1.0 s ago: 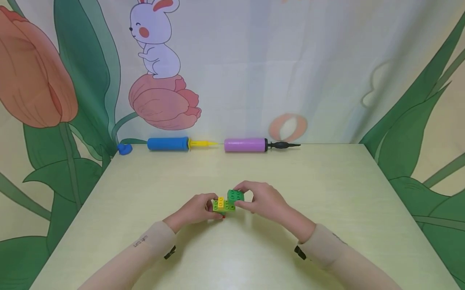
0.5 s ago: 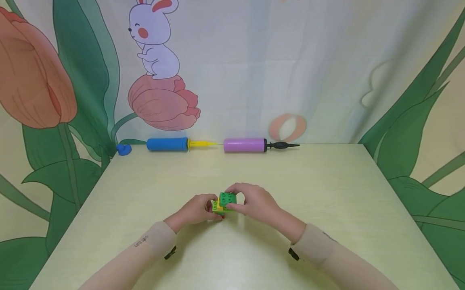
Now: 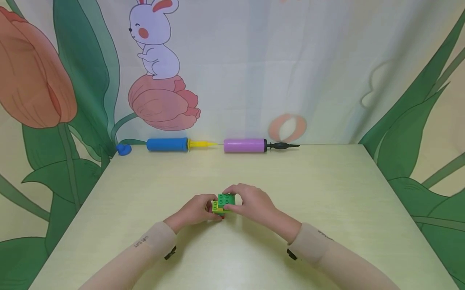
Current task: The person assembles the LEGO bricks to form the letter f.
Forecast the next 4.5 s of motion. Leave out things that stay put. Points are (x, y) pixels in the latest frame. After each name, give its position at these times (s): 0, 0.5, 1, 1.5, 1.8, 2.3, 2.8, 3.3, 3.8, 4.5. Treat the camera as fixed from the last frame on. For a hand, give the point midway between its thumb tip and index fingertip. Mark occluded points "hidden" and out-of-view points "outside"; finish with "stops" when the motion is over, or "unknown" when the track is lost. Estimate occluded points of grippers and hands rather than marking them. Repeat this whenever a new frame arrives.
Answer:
dark green LEGO brick: (227, 200) (225, 199) (226, 200) (226, 200) (226, 199) (226, 200) (234, 189) (240, 181) (244, 185) (246, 191)
red, green, lime and yellow LEGO stack: (219, 209) (219, 208) (219, 209) (219, 209) (219, 209) (220, 209) (227, 201) (234, 197) (239, 200) (242, 205)
left hand: (221, 207) (221, 207) (221, 207) (221, 207) (221, 207) (222, 208) (223, 204) (231, 206) (235, 208) (238, 210)
right hand: (225, 197) (224, 197) (224, 197) (224, 198) (225, 197) (229, 197) (235, 187) (243, 179) (247, 183) (249, 188)

